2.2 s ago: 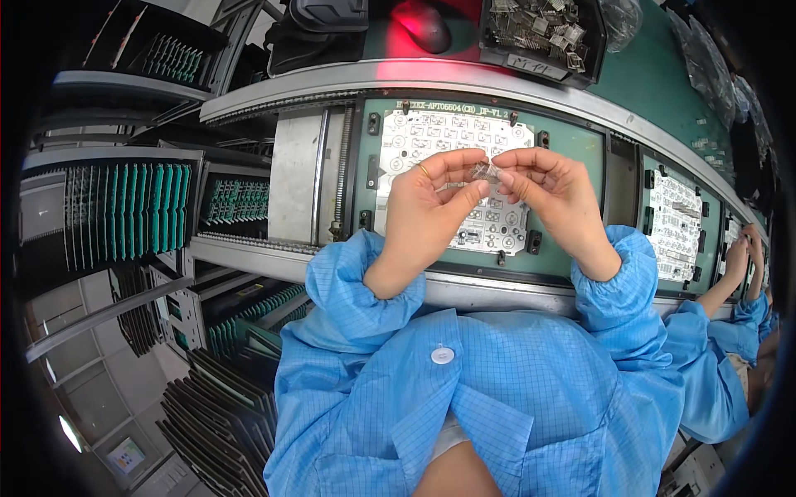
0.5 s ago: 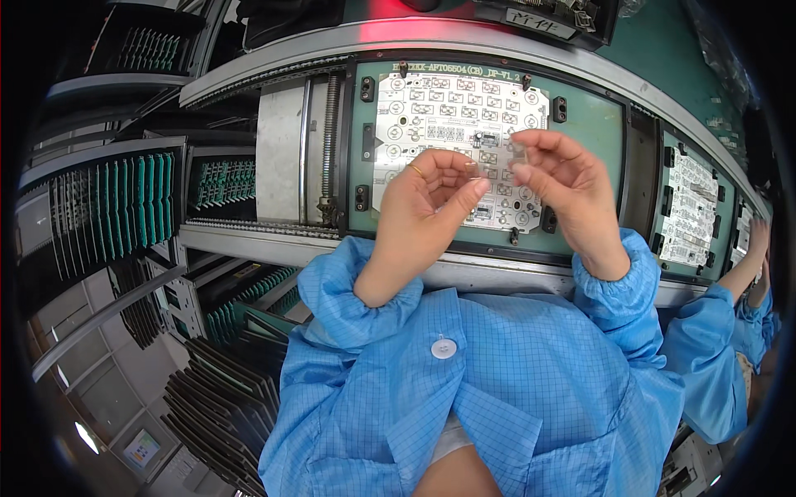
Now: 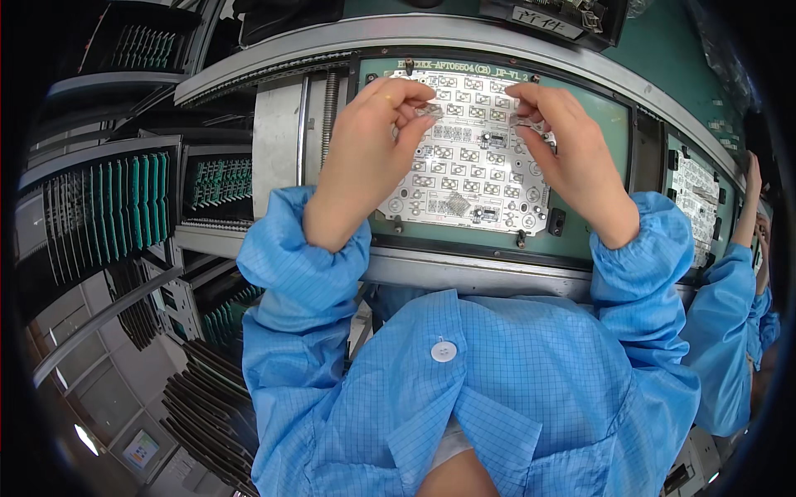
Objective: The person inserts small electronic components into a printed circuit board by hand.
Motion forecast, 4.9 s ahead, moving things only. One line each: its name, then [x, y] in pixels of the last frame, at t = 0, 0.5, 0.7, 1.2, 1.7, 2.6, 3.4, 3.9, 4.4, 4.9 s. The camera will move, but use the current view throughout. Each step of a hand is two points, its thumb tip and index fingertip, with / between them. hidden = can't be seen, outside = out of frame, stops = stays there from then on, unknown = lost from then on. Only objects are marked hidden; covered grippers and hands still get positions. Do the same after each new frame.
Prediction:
small square metal spring: [430, 111] [451, 104] [456, 107] [478, 107] [479, 109] hidden hidden hidden hidden hidden
small square metal spring: [517, 119] [507, 114] [507, 117] [507, 117] [507, 117] [516, 120] [497, 111] [510, 103] [516, 107] [528, 120]
left hand: [428, 121]/[431, 96] [453, 109]/[461, 92] [454, 115]/[464, 99] [454, 116]/[475, 101] [465, 119]/[477, 105] [508, 129]/[522, 105] [499, 118]/[506, 97] [508, 115]/[515, 97] [511, 118]/[523, 102] [517, 130]/[528, 114]
right hand: [528, 129]/[512, 97] [511, 119]/[496, 79] [527, 103]/[518, 60] outside outside [559, 6]/outside outside outside outside outside

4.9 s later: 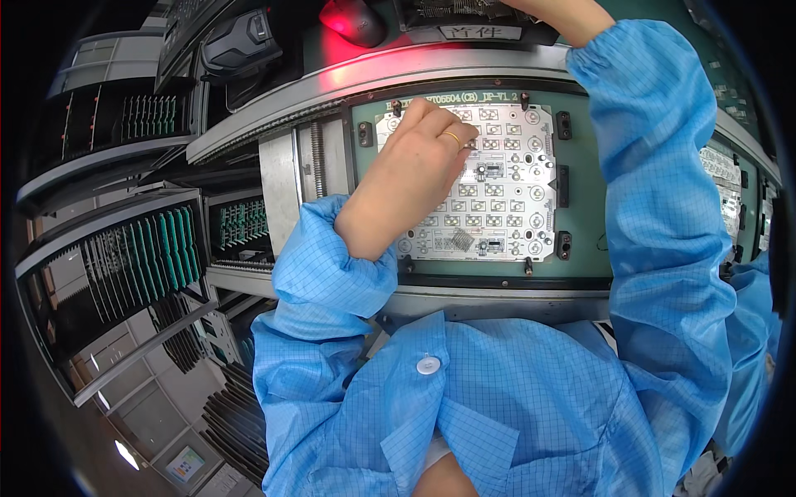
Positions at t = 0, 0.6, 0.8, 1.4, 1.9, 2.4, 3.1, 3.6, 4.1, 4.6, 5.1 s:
small square metal spring: [470, 144] [492, 154] stops
small square metal spring: hidden [491, 136] [482, 145] [485, 144] [487, 144] [511, 160] stops
small square metal spring: hidden hidden hidden hidden hidden hidden [528, 145] [563, 138] [543, 138] stops
tangled bunch of metal springs: hidden hidden hidden hidden hidden [437, 176] [454, 208] [454, 214] [444, 210] [454, 201] [473, 201]
left hand: [465, 155]/[472, 136] [453, 6]/outside outside outside outside [416, 189]/[397, 179] [438, 212]/[442, 182] [437, 202]/[446, 174] [426, 205]/[433, 184] [435, 210]/[438, 180] [456, 219]/[451, 188]
right hand: outside [512, 142]/[497, 124] [505, 149]/[484, 129] [512, 148]/[488, 108] [523, 144]/[512, 103] [507, 171]/[496, 119] [528, 163]/[512, 127] [565, 145]/[562, 126] [558, 149]/[548, 130] [559, 158]/[550, 124] [492, 218]/[479, 176]

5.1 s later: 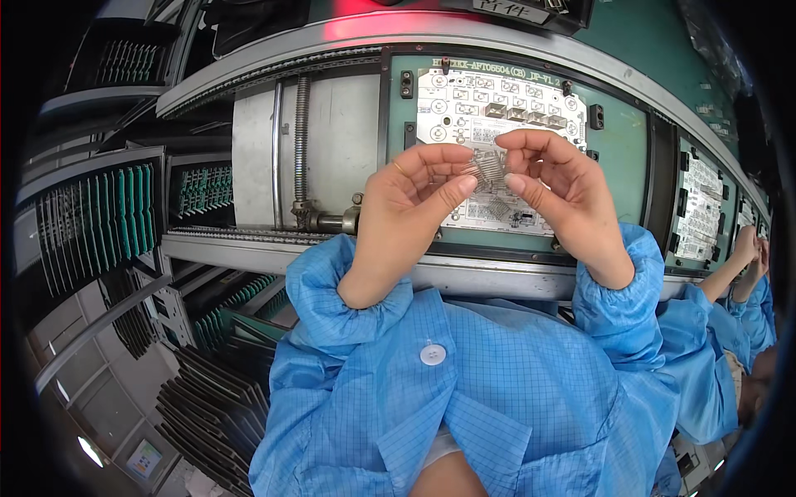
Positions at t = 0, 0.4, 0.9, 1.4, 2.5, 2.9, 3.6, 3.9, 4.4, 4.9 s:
tangled bunch of metal springs: [489, 168] [493, 178] [495, 183] [486, 182] [518, 152] [484, 184] [493, 173] [491, 177] [491, 155] [491, 155]
small square metal spring: hidden hidden hidden hidden hidden hidden hidden hidden [500, 197] [583, 185]
left hand: [471, 184]/[465, 152] [476, 173]/[479, 161] [492, 186]/[486, 172] [484, 177]/[488, 178] [482, 195]/[483, 150] [485, 207]/[474, 156] [471, 182]/[484, 166] [473, 179]/[491, 163] [475, 181]/[500, 196] [480, 201]/[491, 190]
right hand: [508, 188]/[498, 144] [508, 187]/[503, 137] [514, 183]/[514, 132] [514, 183]/[497, 166] [540, 165]/[528, 139] [501, 193]/[491, 158] [518, 184]/[503, 155] [519, 191]/[502, 169] [514, 193]/[513, 168] [586, 196]/[584, 174]

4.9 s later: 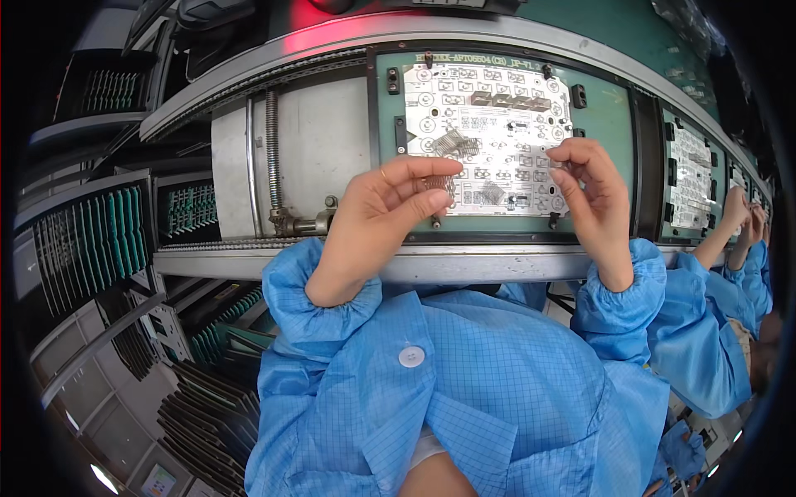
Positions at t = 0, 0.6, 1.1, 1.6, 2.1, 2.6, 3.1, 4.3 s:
tangled bunch of metal springs: [455, 144] [455, 144] [455, 144] [455, 144] [455, 144] [466, 144] [479, 177] [504, 180]
small square metal spring: [493, 193] [493, 193] [493, 193] [562, 193] [519, 176] [525, 175] [531, 175] hidden
small square metal spring: [556, 162] [530, 175] [511, 174] [511, 174] [511, 174] [511, 174] [511, 174] hidden
small square metal spring: [438, 185] [469, 189] [459, 172] [481, 174] [500, 176] [497, 173] [497, 173] hidden
left hand: [441, 187]/[454, 176] [464, 202]/[474, 182] [458, 186]/[461, 163] [476, 185]/[500, 165] [488, 189]/[504, 166] [471, 161]/[480, 138] [476, 148]/[474, 135] [495, 170]/[501, 162]
right hand: [561, 173]/[555, 150] [537, 186]/[529, 167] [524, 208]/[522, 177] [557, 202]/[555, 177] [545, 192]/[530, 175] [535, 185]/[509, 148] [537, 188]/[540, 133] [520, 180]/[514, 156]

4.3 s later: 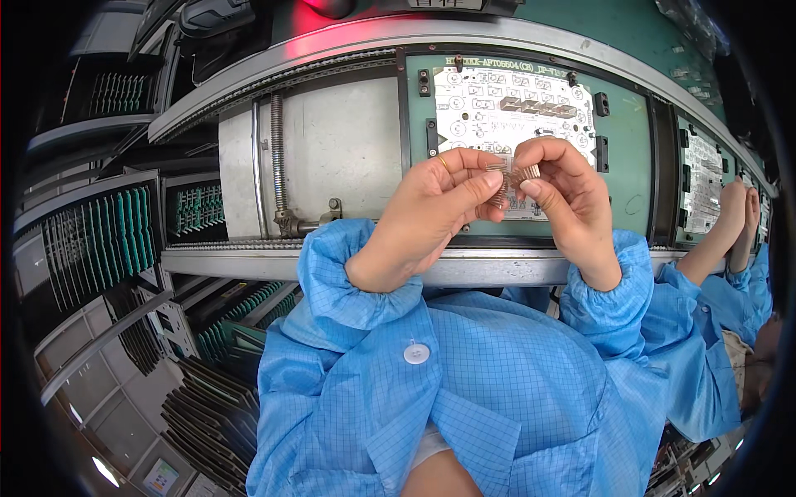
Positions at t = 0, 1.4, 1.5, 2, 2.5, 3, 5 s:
tangled bunch of metal springs: [507, 184] [503, 175] [502, 174] [507, 183] [501, 188] [511, 190] [634, 234]
left hand: [495, 174]/[503, 165] [492, 177]/[489, 151] [488, 173]/[484, 147] [494, 176]/[500, 161] [478, 171]/[496, 167] [488, 181]/[501, 171] [579, 187]/[591, 165]
right hand: [521, 184]/[515, 159] [518, 172]/[512, 169] [519, 174]/[513, 171] [516, 180]/[515, 177] [523, 178]/[521, 178] [525, 185]/[523, 185] [632, 229]/[638, 215]

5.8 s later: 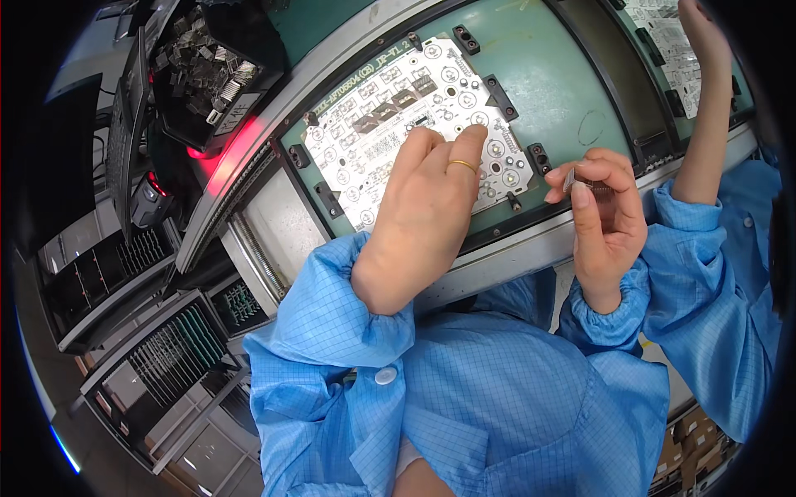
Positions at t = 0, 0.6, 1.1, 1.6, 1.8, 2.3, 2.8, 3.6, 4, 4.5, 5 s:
empty green carrier with cutout: hidden hidden hidden outside outside outside [248, 355] [290, 234] [271, 254] stops
left hand: [474, 175]/[485, 134] [311, 229]/[301, 190] [343, 215]/[346, 176] [311, 481]/[297, 496] outside outside [203, 380]/[226, 357] [219, 262]/[240, 255] [216, 319]/[230, 307] [233, 320]/[250, 309] [152, 372]/[145, 377]
right hand: [575, 188]/[577, 164] [578, 184]/[576, 153] [297, 136]/[275, 106] [118, 238]/[112, 230] [268, 437]/[262, 431] [279, 496]/[271, 482] [338, 280]/[316, 183] [347, 196]/[376, 128] unknown

